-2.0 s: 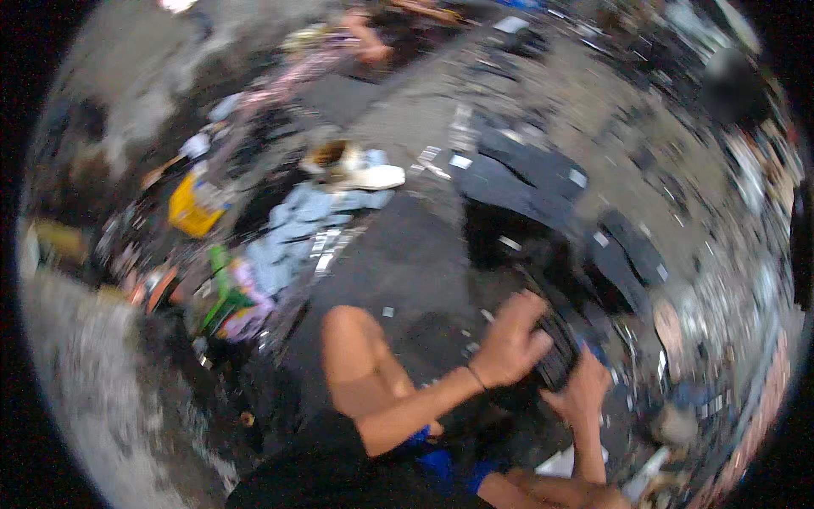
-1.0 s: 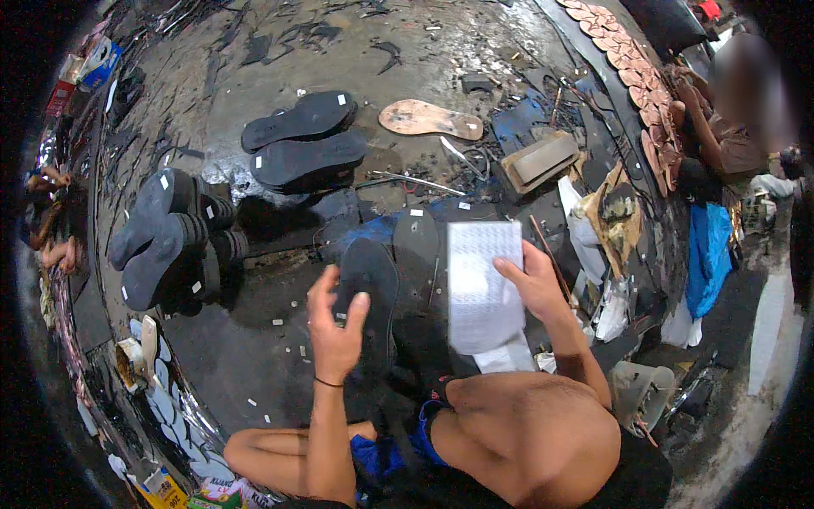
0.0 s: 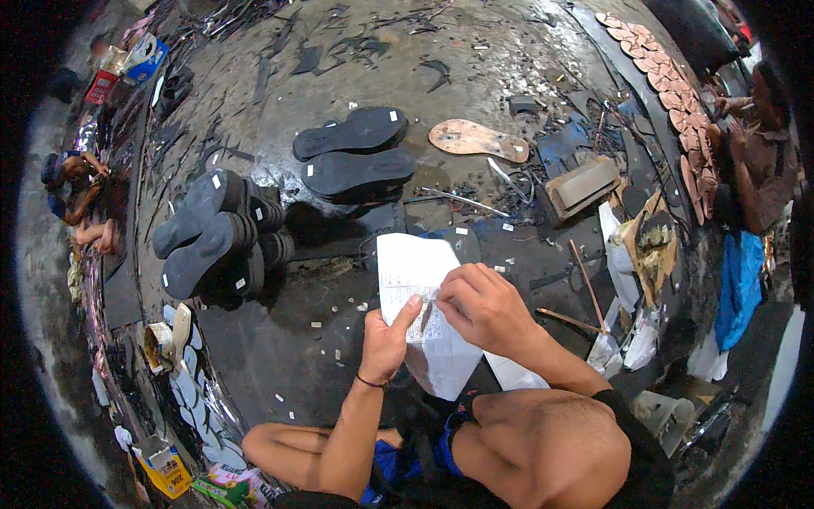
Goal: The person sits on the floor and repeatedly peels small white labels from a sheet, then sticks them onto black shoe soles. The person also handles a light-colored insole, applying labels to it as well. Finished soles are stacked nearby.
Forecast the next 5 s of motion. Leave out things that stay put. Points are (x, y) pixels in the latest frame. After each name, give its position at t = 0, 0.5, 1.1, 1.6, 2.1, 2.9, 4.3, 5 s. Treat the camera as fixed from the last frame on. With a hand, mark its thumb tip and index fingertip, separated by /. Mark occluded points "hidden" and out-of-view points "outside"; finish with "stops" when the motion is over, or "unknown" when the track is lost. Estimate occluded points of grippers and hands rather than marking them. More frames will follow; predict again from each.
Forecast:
white label sheet: (426, 312) (421, 314) (419, 323) (415, 306) (429, 303) (531, 300) stops
black shoe sole: hidden hidden hidden hidden hidden (416, 289) (338, 299) hidden
black shoe sole: hidden hidden hidden hidden hidden hidden (418, 291) (334, 308)
left hand: (417, 301)/(422, 297) (409, 297)/(417, 299) (413, 305)/(418, 300) (417, 304)/(420, 300) (442, 306)/(439, 292) (442, 306)/(407, 261) (441, 311)/(406, 266) (424, 304)/(387, 269)
right hand: (446, 302)/(446, 291) (443, 298)/(433, 267) (437, 309)/(418, 275) (442, 315)/(413, 291) (457, 310)/(436, 278) (413, 256)/(428, 230) (419, 262)/(442, 253) (457, 263)/(471, 257)

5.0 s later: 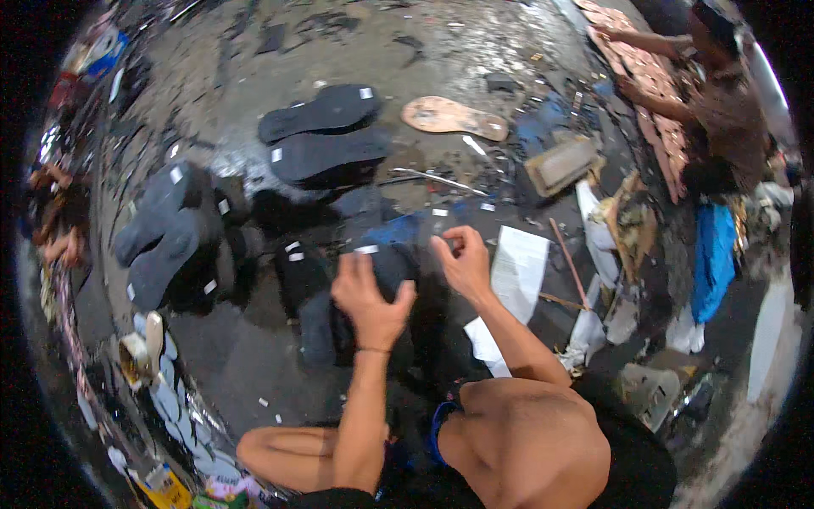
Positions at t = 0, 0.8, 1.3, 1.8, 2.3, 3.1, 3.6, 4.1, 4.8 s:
white label sheet: (518, 277) (459, 262) (443, 302) (428, 276) (438, 271) (432, 283) (439, 282) (515, 298) (515, 298)
black shoe sole: (388, 286) (317, 305) (317, 305) (317, 305) (317, 305) (317, 305) (317, 305) (317, 305) hidden
left hand: (405, 287)/(363, 253) (467, 280)/(460, 273) (436, 266)/(444, 272) (430, 267)/(432, 268) (429, 304)/(430, 281) (417, 271)/(422, 269) (432, 269)/(437, 281) (436, 298)/(408, 268) (406, 293)/(379, 248)
right hand: (436, 242)/(450, 235) (494, 262)/(500, 237) (461, 277)/(465, 272) (453, 282)/(443, 254) (454, 268)/(446, 230) (445, 280)/(439, 240) (448, 277)/(435, 245) (418, 248)/(434, 225) (411, 245)/(429, 229)

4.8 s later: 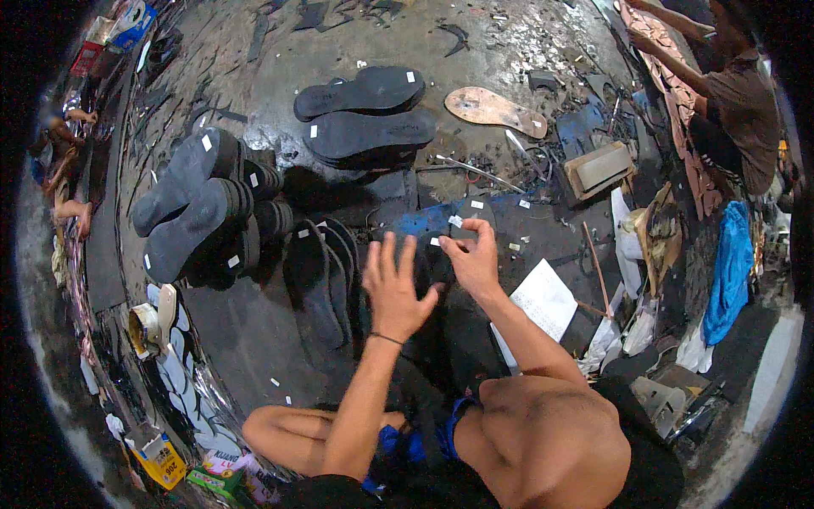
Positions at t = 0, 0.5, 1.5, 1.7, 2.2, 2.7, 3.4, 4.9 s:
tan insole template: (496, 111) (496, 111) (496, 111) (496, 111) (496, 111) (496, 111) (481, 113) (420, 285)
black shoe sole: (420, 274) (337, 276) (327, 288) (327, 288) hidden hidden hidden hidden
black shoe sole: hidden (424, 282) (409, 284) (419, 275) (334, 288) (365, 274) (344, 305) hidden
left hand: (434, 287)/(410, 239) (376, 270)/(345, 231) (429, 290)/(404, 254) (435, 291)/(418, 250) (342, 291)/(295, 267) (356, 277)/(328, 269) (380, 321)/(322, 292) (401, 343)/(388, 320)
right hand: (442, 239)/(461, 224) (447, 241)/(462, 234) (460, 238)/(479, 233) (483, 270)/(497, 260) (500, 220)/(498, 211) (377, 278)/(377, 267) (496, 138)/(508, 113) (463, 218)/(452, 217)

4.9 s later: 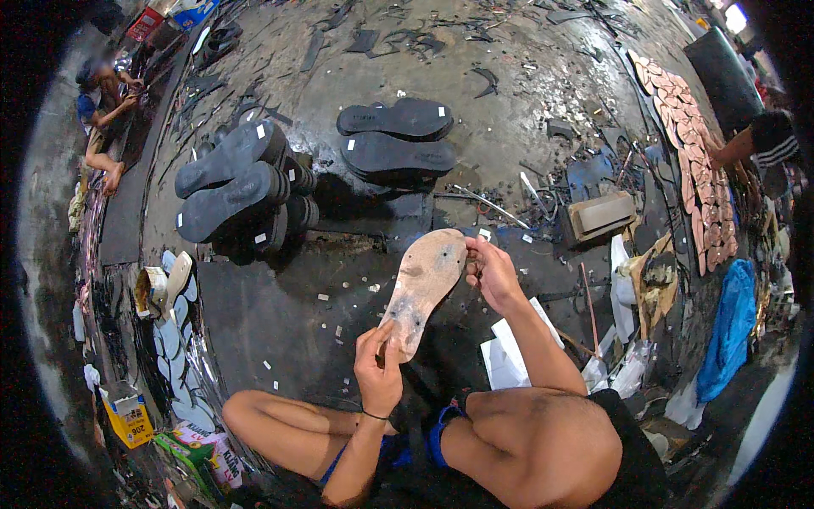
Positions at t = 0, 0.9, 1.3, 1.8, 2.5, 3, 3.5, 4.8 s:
left hand: (395, 343)/(387, 319) (423, 342)/(410, 325) (423, 341)/(411, 323) (424, 341)/(411, 323) (423, 341)/(412, 325) (421, 340)/(407, 324) (425, 344)/(408, 324) (421, 339)/(401, 327)
right hand: (470, 241)/(460, 240) (457, 250)/(456, 242) (466, 242)/(478, 221) (457, 249)/(459, 244) (460, 242)/(458, 242) (440, 268)/(443, 262) (424, 316)/(427, 309) (399, 308)/(401, 301)

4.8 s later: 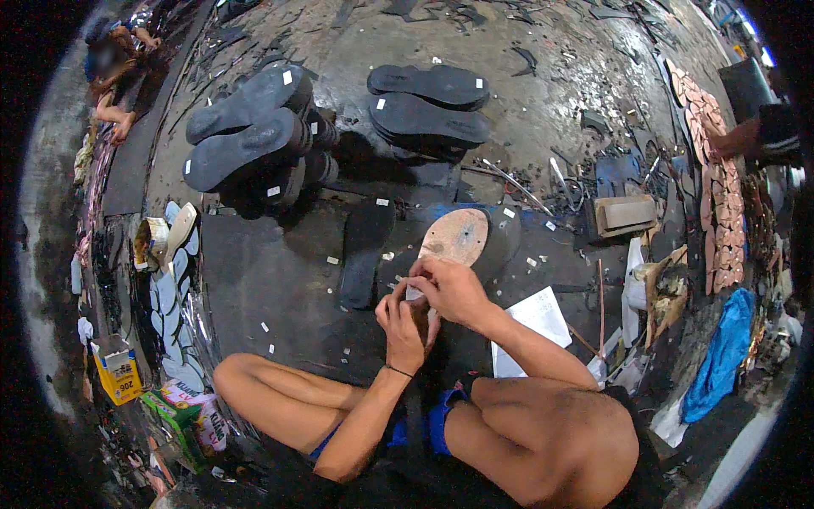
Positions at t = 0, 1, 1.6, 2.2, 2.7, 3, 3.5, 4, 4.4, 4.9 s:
left hand: (432, 315)/(413, 300) (432, 316)/(421, 297) (432, 316)/(419, 294) (442, 305)/(428, 283) (441, 303)/(426, 282) (439, 305)/(420, 286) (428, 301)/(413, 282) (426, 315)/(412, 291) (436, 318)/(425, 289) (434, 317)/(425, 294)
right hand: (415, 280)/(418, 273) (485, 229)/(489, 218) (437, 293)/(440, 286) (491, 222)/(492, 213) (457, 229)/(463, 225) (433, 270)/(439, 264) (483, 213)/(488, 213) (481, 224)/(478, 220) (470, 223)/(466, 209) (436, 250)/(440, 245)

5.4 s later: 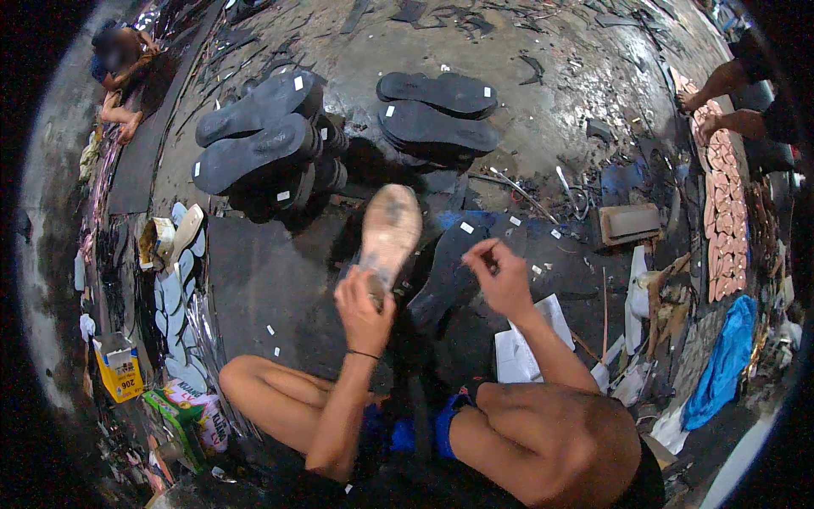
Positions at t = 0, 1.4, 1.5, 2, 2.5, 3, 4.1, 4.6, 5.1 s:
tan insole template: (387, 242) (430, 256) (374, 242) (456, 263) (458, 259) (412, 244) (454, 260) (498, 249) (517, 252)
thin marking tool: hidden hidden hidden hidden hidden (498, 224) hidden hidden (549, 247)
left hand: (387, 295)/(370, 272) (418, 312)/(405, 290) (386, 298)/(366, 276) (446, 314)/(435, 293) (446, 312)/(428, 293) (402, 299)/(386, 274) (438, 323)/(427, 296) (394, 297)/(378, 259) (438, 296)/(406, 251)
right hand: (470, 258)/(472, 253) (454, 286)/(457, 282) (477, 245)/(479, 241) (477, 220)/(477, 213) (435, 281)/(439, 274) (485, 227)/(485, 221) (444, 290)/(446, 285) (531, 235)/(539, 232) (439, 258)/(455, 242)

